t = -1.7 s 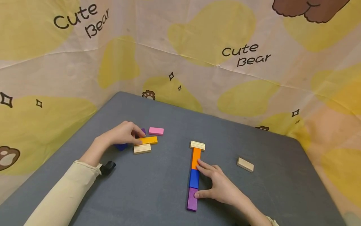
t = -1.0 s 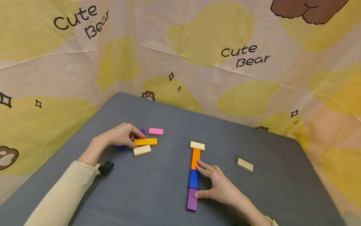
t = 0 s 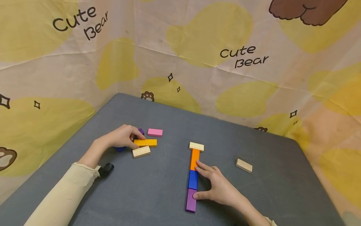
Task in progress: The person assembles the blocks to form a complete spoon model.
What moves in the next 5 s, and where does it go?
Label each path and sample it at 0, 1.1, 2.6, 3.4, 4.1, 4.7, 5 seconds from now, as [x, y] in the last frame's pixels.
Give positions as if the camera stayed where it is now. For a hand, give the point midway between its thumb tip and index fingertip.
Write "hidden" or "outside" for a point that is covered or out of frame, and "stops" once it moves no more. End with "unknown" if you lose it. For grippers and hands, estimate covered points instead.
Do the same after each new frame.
long yellow block: [146, 143] [155, 137] [194, 135] [198, 140] stops
left hand: [139, 144] [148, 140] [188, 135] [190, 139] stops

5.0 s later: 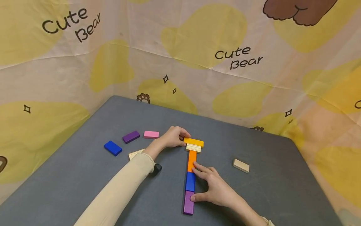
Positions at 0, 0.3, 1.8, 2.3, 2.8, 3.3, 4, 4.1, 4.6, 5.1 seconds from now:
left hand: [185, 141] [185, 141] [188, 164] [188, 167] stops

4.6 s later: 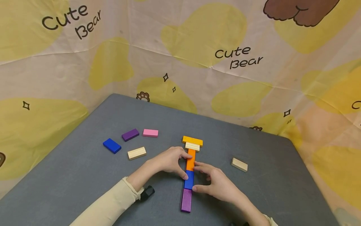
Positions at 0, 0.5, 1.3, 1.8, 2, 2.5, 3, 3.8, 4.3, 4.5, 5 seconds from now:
plain wooden block: [239, 164] [239, 164] [239, 164] [239, 165] [239, 165] [239, 166] [239, 167] [238, 168] [236, 164] [229, 156] [213, 137]
right hand: [189, 178] [218, 162] [242, 160] [238, 163] [238, 164] [237, 165] [238, 165] [237, 166] [234, 163] [228, 155] [211, 138]

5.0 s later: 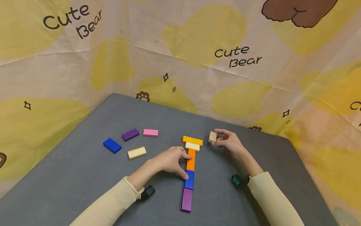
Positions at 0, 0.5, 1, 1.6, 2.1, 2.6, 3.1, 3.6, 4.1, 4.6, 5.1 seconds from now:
plain wooden block: [213, 137] [205, 134] stops
left hand: [187, 168] [188, 168] [188, 168] [188, 168] [188, 168] [188, 168] [188, 168] [188, 167] [188, 168] [188, 168] [172, 162]
right hand: [211, 138] [204, 134] [203, 134] [202, 134] [202, 134] [207, 133] [202, 153] [195, 167] [189, 173] stops

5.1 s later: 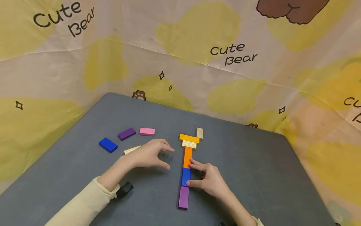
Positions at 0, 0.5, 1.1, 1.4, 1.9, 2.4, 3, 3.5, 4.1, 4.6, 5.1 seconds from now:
plain wooden block: [131, 150] [131, 150] [134, 152] [134, 152] [134, 152] [135, 153] [136, 153] [136, 153] [143, 149] [166, 124] [175, 125]
left hand: [168, 160] [131, 149] [130, 151] [131, 152] [132, 152] [133, 154] [133, 154] [133, 154] [141, 150] [165, 125] [173, 126]

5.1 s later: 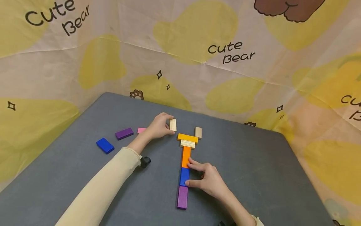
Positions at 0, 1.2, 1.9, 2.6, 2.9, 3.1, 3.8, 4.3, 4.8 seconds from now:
plain wooden block: [173, 125] [178, 128] stops
left hand: [171, 125] [174, 127] [175, 127] [172, 128] [167, 129] [154, 128] [139, 132] [137, 134] [137, 134]

